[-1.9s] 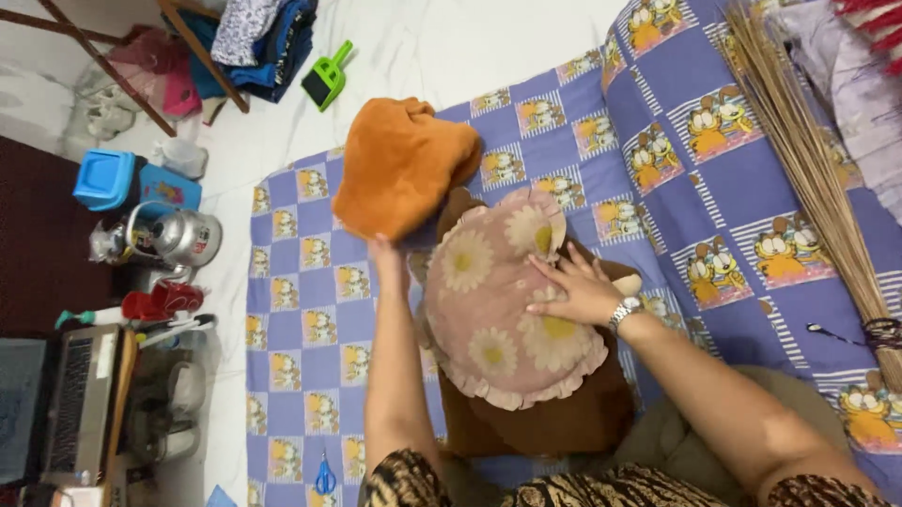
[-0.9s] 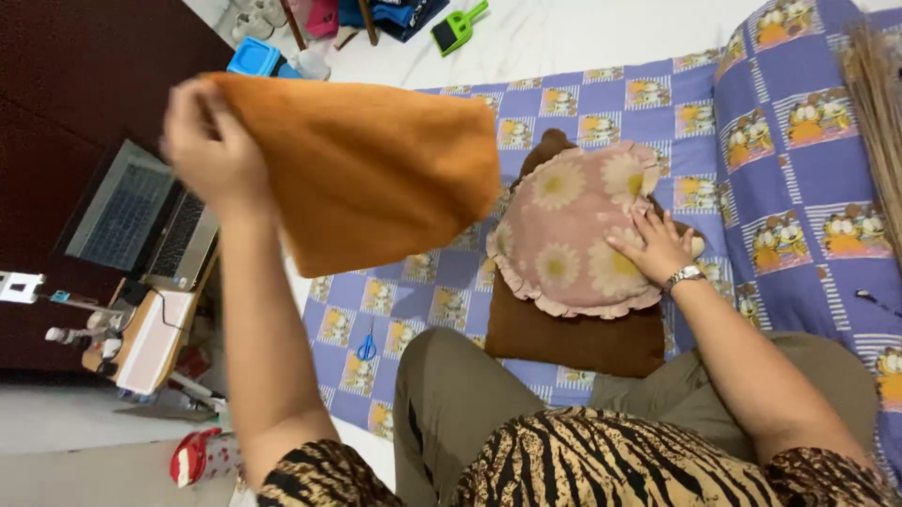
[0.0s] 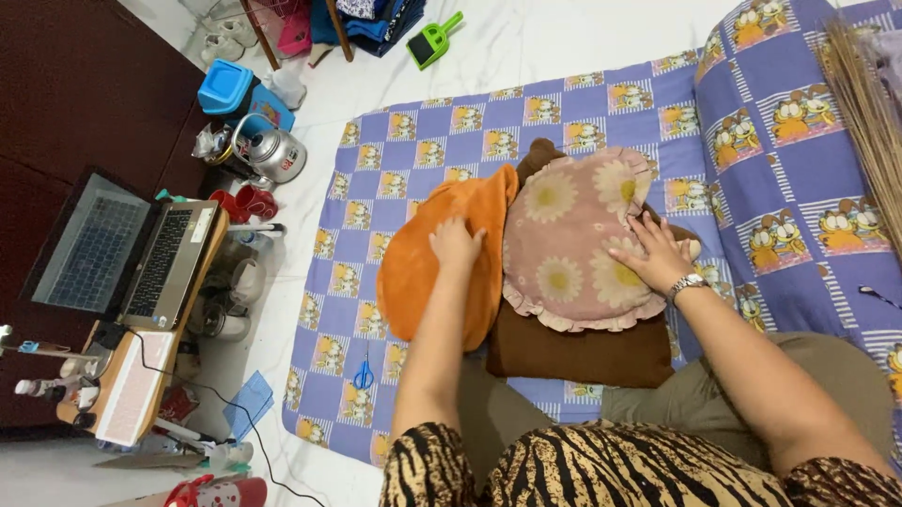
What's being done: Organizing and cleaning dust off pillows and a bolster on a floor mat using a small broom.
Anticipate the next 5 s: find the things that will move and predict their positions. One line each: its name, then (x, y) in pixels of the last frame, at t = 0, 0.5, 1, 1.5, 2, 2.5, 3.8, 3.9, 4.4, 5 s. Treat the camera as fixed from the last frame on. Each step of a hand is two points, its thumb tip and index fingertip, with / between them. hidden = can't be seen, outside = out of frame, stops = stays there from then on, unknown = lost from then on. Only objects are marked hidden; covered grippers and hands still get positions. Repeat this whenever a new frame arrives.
orange fleece blanket: (440, 261) (426, 229) (422, 261) (419, 287) (423, 278) (419, 281) (409, 306) stops
pink floral ruffled pillow: (585, 242) (585, 242) (585, 242) (575, 240) (612, 224) (688, 255) (652, 180) stops
brown square cushion: (581, 346) (581, 346) (581, 346) (581, 346) (581, 346) (581, 346) (584, 327) (583, 326) (489, 259) (698, 225)
left hand: (481, 231)/(463, 220) (348, 152)/(348, 153) unknown
right hand: (610, 257)/(629, 218) (608, 258)/(628, 220) (613, 253)/(635, 215) (601, 269)/(631, 221) (664, 224)/(682, 211) (686, 273)/(695, 277) (571, 341)/(559, 292) (577, 337)/(569, 282) (634, 274)/(640, 246) (720, 249)/(731, 241)

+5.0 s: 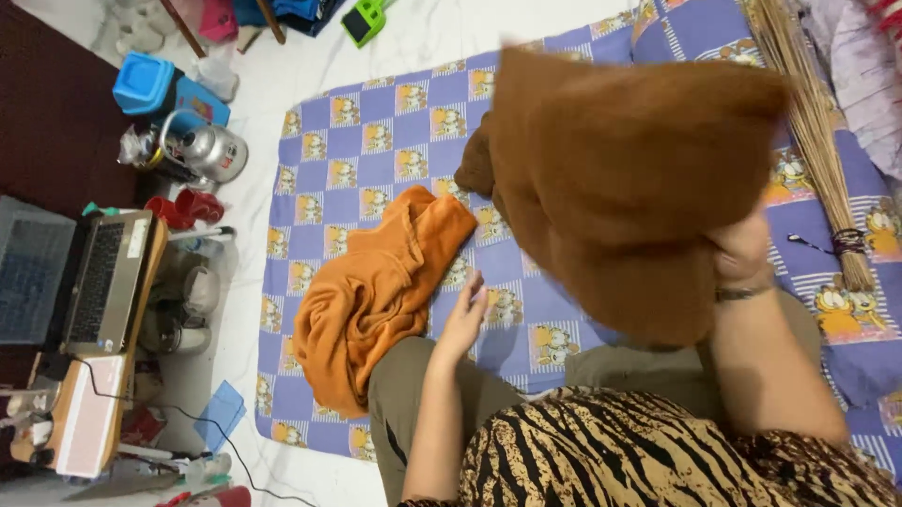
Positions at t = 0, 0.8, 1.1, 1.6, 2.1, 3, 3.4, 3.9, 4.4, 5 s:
brown square cushion: (634, 190) (487, 249) (490, 250) (483, 249) (497, 273) (531, 285) (548, 312) (537, 309) (510, 269) (507, 276)
left hand: (485, 293)/(478, 272) (463, 295)/(450, 287) (467, 295)/(443, 280) (468, 286)/(442, 281) (471, 314)/(461, 287) (483, 307)/(466, 278) (487, 284)/(487, 266) (438, 285)/(465, 269) (480, 288)/(425, 282) (406, 290)/(432, 280)
right hand: (657, 212)/(666, 202) (552, 246)/(539, 226) (559, 266)/(548, 228) (549, 280)/(540, 241) (546, 264)/(563, 229) (578, 234)/(580, 230) (571, 235)/(581, 255) (621, 200)/(611, 208) (549, 299)/(569, 242) (576, 252)/(581, 218)

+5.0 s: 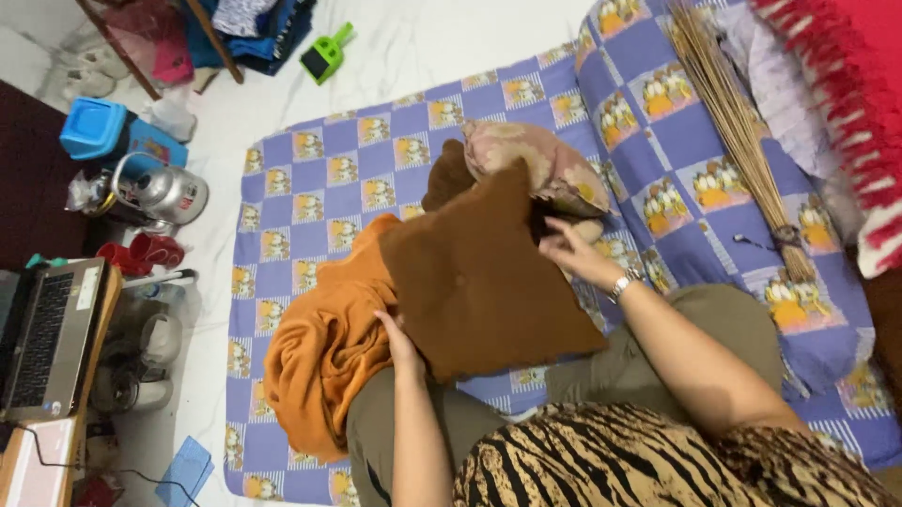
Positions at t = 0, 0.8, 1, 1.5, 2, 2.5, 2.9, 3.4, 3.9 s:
brown square cushion: (479, 286) (518, 305) (513, 306) (508, 299) (507, 286) (497, 286) (503, 292) (499, 281) (510, 261)
left hand: (380, 310)/(406, 298) (421, 307)/(443, 301) (454, 308)/(473, 314) (432, 303)/(443, 298) (424, 313)/(435, 288) (424, 320)/(394, 279) (392, 293)/(399, 297) (378, 283)/(373, 277) (485, 305)/(439, 299)
right hand: (543, 259)/(545, 227) (558, 247)/(558, 241) (529, 270)/(541, 251) (539, 262)/(540, 241) (562, 240)/(551, 220) (562, 266)/(545, 211) (574, 227)/(587, 223) (602, 195)/(609, 191) (544, 240)/(544, 223)

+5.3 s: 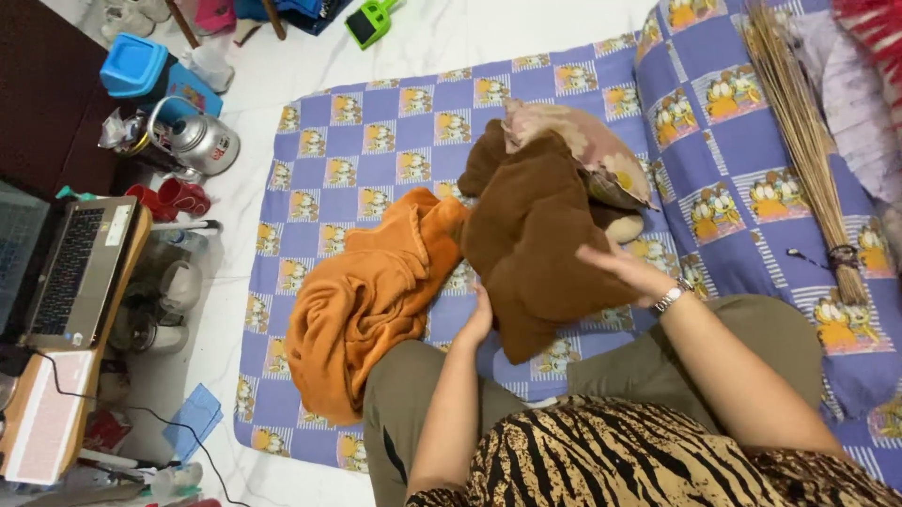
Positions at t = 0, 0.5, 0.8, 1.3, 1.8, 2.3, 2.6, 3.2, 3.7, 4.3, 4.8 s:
brown square cushion: (543, 246) (498, 171) (472, 211) (452, 228) (331, 286) (336, 273) (338, 271) (354, 277) (415, 241) (419, 242) (345, 167)
stick broom: (803, 155) (803, 155) (803, 155) (793, 122) (375, 224) (430, 222) (475, 225) (434, 183) (425, 199) (551, 157) (604, 142)
left hand: (482, 279)/(495, 284) (419, 278)/(423, 252) (425, 284)/(443, 268) (418, 276)/(403, 277) (372, 300)/(356, 307) (402, 294)/(392, 294) (400, 292)/(387, 294) (406, 293)/(394, 289) (407, 294)/(381, 286) (362, 241)/(359, 253) (337, 263)/(357, 232)
right hand: (590, 256)/(584, 235) (594, 223)/(575, 196) (539, 235)/(533, 208) (808, 193)/(842, 164) (489, 268)/(484, 265) (514, 262)/(495, 246) (528, 267)/(508, 243) (500, 240)/(494, 212) (512, 259)/(495, 221) (580, 257)/(590, 214) (600, 240)/(609, 221)

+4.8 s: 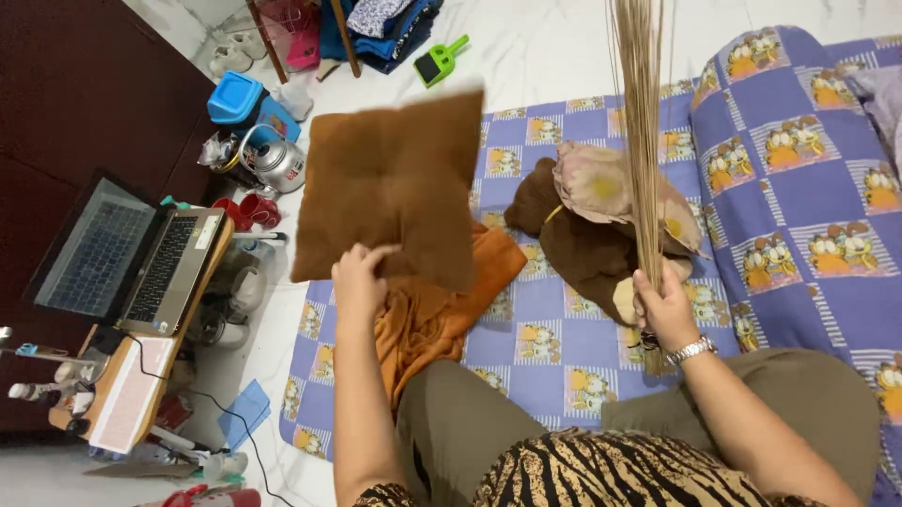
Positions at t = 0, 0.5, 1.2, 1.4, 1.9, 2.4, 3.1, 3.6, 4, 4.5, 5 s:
brown square cushion: (392, 190) (378, 269) (378, 269) (376, 273) (391, 276) (390, 270) (403, 270) (395, 277) (394, 272) (418, 241) (434, 275)
stick broom: (644, 183) (622, 179) (614, 322) (563, 254) (460, 278) (438, 259) (441, 233) (492, 291) (528, 268) (591, 207) (466, 212)
left hand: (376, 278)/(397, 251) (569, 342)/(533, 300) (469, 333)/(436, 288) (404, 286)/(358, 315) (437, 309)/(384, 314) (451, 314)/(397, 315) (443, 317)/(413, 309) (384, 304)/(395, 321) (390, 272)/(379, 271) (403, 303)/(404, 300) (442, 306)/(444, 315)
right hand: (635, 279)/(646, 260) (590, 287)/(586, 278) (619, 331)/(610, 306) (612, 290)/(605, 245) (509, 297)/(486, 276) (493, 280)/(473, 254) (480, 272)/(472, 255) (530, 302)/(507, 280) (573, 287)/(567, 240) (632, 245)/(639, 211) (521, 253)/(516, 217)

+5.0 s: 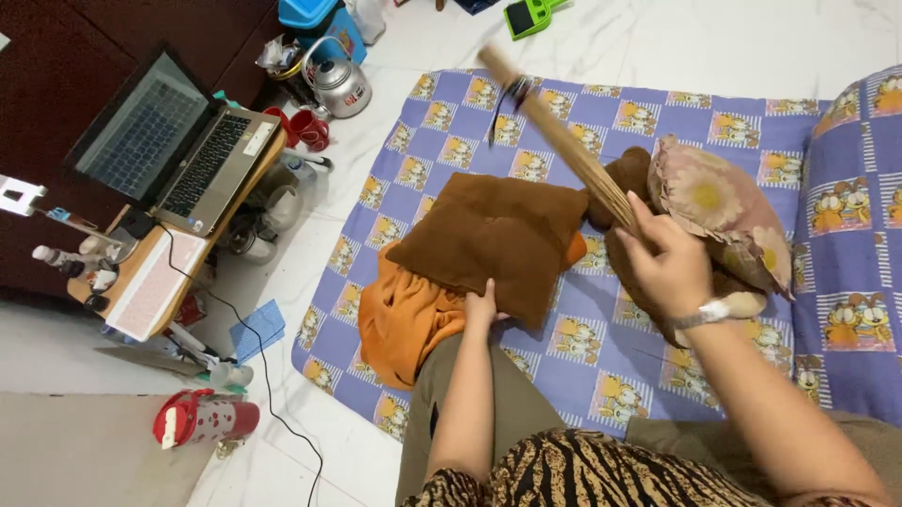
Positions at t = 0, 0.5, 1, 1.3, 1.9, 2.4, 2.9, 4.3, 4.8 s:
brown square cushion: (490, 242) (493, 242) (474, 247) (476, 243) (479, 243) (585, 250) (630, 314) (607, 360) (652, 348)
stick broom: (599, 183) (578, 216) (610, 269) (612, 289) outside outside outside outside hidden
left hand: (492, 276)/(489, 284) (502, 287)/(503, 299) (445, 276)/(454, 280) (438, 280)/(451, 284) (475, 278)/(483, 276) (507, 307)/(502, 278) (598, 323)/(586, 297) (559, 322)/(557, 270) (627, 329)/(610, 317)
right hand: (615, 242)/(623, 202) (596, 265)/(588, 236) (611, 279)/(598, 257) (607, 297)/(583, 276) outside (697, 294)/(698, 249) (654, 324)/(656, 305) (597, 353)/(617, 328) (651, 373)/(685, 299)

